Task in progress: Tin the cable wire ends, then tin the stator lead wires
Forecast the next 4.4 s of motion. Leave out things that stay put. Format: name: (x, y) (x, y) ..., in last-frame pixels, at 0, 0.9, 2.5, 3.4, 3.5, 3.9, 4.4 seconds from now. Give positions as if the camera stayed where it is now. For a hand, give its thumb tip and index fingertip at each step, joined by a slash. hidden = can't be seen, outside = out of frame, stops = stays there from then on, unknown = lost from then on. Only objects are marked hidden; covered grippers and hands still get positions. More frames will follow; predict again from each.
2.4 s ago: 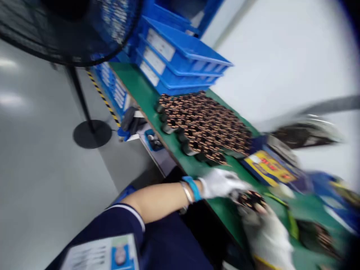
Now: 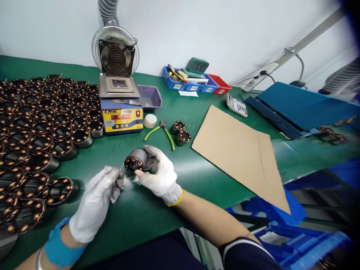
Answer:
copper-wound motor stator: (136, 161) (130, 58) (99, 154) (123, 62) (122, 69) (120, 74) (121, 69)
left hand: (121, 171)/(122, 176) (138, 187)/(135, 193) (110, 163)/(97, 150) (106, 170)/(89, 149) (106, 172)/(90, 150) (107, 175)/(97, 154) (123, 178)/(115, 154)
right hand: (134, 173)/(143, 148) (125, 68)/(134, 47) (91, 167)/(100, 145) (119, 69)/(122, 50) (118, 75)/(121, 57) (116, 78)/(120, 61) (119, 75)/(121, 58)

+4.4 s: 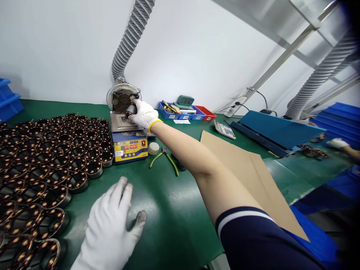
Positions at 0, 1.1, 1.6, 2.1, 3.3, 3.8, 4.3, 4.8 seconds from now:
copper-wound motor stator: (132, 110) (195, 179) (189, 169) stops
copper-wound motor stator: hidden hidden (132, 203) (133, 203) (145, 187) (142, 188) (146, 132) (129, 105)
right hand: (130, 115)/(131, 103) (200, 177)/(196, 178) (166, 203)/(162, 188) (142, 216)/(138, 187) (148, 200)/(148, 173) (142, 200)/(145, 172) (141, 141)/(146, 122) (130, 113)/(129, 100)

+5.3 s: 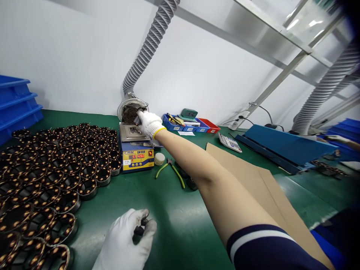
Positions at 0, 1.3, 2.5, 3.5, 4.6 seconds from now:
copper-wound motor stator: (138, 119) (127, 178) (140, 122) (141, 123) (208, 197)
copper-wound motor stator: (87, 188) (87, 188) (119, 202) (132, 208) (136, 209)
left hand: (150, 223)/(148, 213) (130, 198)/(110, 178) (125, 202)/(113, 186) (130, 219)/(129, 190) (151, 216)/(139, 202)
right hand: (139, 126)/(138, 116) (128, 178)/(127, 165) (138, 128)/(140, 119) (140, 127)/(141, 121) (214, 198)/(209, 200)

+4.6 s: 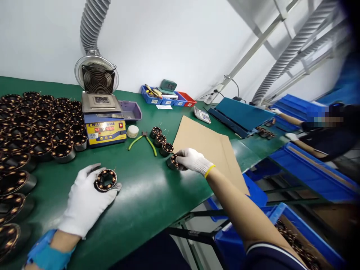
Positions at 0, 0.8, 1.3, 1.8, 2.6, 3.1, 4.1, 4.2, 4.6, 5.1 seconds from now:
copper-wound motor stator: (175, 161) (169, 157) stops
copper-wound motor stator: (106, 181) (113, 176) (124, 164) (124, 165) (116, 84) (105, 85) (94, 104) (92, 115) (81, 180) (110, 86)
left hand: (117, 183)/(107, 174) (117, 183)/(105, 164) (93, 169)/(96, 167) (102, 177)/(96, 182) (119, 188)/(109, 167) (117, 191)/(108, 170) (103, 178)/(95, 162) (95, 176)/(85, 160) (97, 182)/(88, 162) (86, 164)/(66, 150)
right hand: (178, 161)/(175, 163) (112, 186)/(115, 160) (122, 175)/(127, 153) (122, 172)/(126, 153) (113, 88)/(121, 79) (103, 90)/(107, 87) (93, 94)/(102, 89) unknown

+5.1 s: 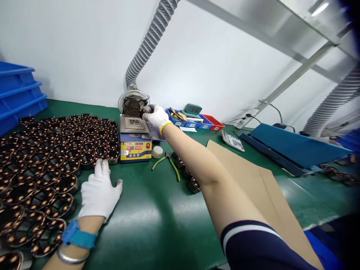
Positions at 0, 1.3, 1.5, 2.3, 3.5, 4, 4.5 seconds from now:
copper-wound motor stator: (146, 112) (142, 117) (142, 116) hidden (207, 194) stops
copper-wound motor stator: (102, 167) (128, 193) (128, 194) (125, 191) (144, 198) (148, 190) (150, 187)
left hand: (118, 177)/(105, 161) (130, 199)/(123, 193) (132, 199)/(119, 179) (136, 192)/(127, 182) (145, 209)/(141, 206) (143, 194)/(140, 201) (132, 193)/(132, 196)

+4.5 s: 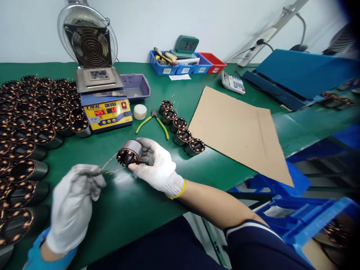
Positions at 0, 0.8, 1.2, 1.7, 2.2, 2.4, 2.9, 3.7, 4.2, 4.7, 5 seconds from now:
copper-wound motor stator: (130, 154) (95, 40) (89, 52) (89, 54) (79, 78) (78, 153) (95, 149) (99, 63) (100, 63) (98, 58) (99, 64)
copper-wound motor stator: (29, 170) (29, 170) (29, 170) (29, 170) (29, 170) (29, 170) (29, 170) (35, 167) (104, 164) (116, 166) (116, 166)
left hand: (95, 170)/(100, 171) (128, 185)/(125, 175) (128, 188)/(127, 179) (126, 188)/(125, 179) (104, 169)/(94, 151) (93, 168)/(75, 152) (102, 165)/(78, 143) (70, 163)/(47, 152) (115, 182)/(110, 162) (106, 175)/(99, 162) (105, 177)/(105, 169)
right hand: (128, 166)/(135, 140) (94, 48)/(99, 39) (91, 60)/(93, 48) (92, 62)/(92, 50) (76, 83)/(88, 70) (68, 156)/(81, 131) (92, 143)/(93, 139) (96, 69)/(100, 57) (98, 68)/(102, 56) (95, 64)/(101, 52) (97, 70)/(102, 57)

